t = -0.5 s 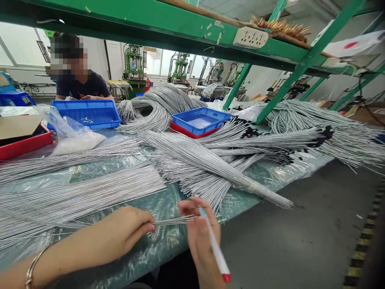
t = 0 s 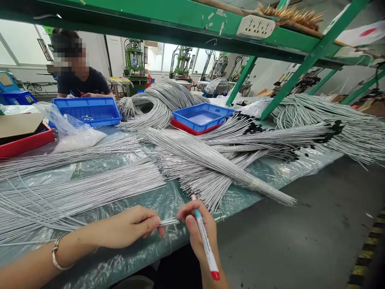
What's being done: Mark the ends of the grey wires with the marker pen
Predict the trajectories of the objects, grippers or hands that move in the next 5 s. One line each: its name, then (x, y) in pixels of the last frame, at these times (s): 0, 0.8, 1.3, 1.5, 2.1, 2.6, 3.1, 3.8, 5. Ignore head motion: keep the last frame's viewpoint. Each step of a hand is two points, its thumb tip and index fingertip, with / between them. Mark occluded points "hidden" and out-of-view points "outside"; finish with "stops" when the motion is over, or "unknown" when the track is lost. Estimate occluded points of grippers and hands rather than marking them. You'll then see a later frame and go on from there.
white marker pen with red end: (205, 238) (195, 250) (189, 247) (190, 247) (188, 261) (191, 255) (198, 256) (184, 253) (197, 247)
small bunch of grey wires: (162, 223) (161, 227) (157, 225) (159, 224) (156, 219) (158, 228) (158, 219) (161, 210) (158, 221)
left hand: (164, 219)/(163, 239) (163, 227)/(154, 243) (160, 227)/(153, 238) (160, 225)/(147, 237) (158, 227)/(150, 239) (165, 229)/(154, 247) (166, 220)/(156, 235) (170, 211)/(164, 224) (165, 222)/(157, 235)
right hand: (181, 214)/(179, 215) (167, 222)/(170, 239) (163, 215)/(168, 233) (167, 215)/(166, 230) (169, 225)/(168, 203) (165, 218)/(166, 238) (185, 227)/(177, 202) (175, 223)/(168, 209) (176, 222)/(173, 231)

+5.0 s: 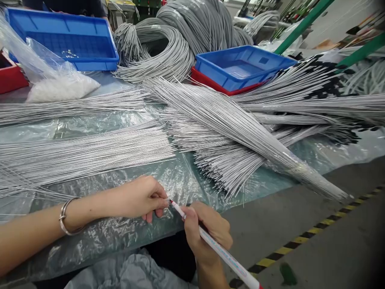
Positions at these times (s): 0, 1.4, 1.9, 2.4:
small bunch of grey wires: (161, 201) (117, 217) (69, 104) hidden
left hand: (171, 203)/(160, 216) (101, 221)/(102, 228) (71, 101)/(78, 98) (89, 136)/(86, 143)

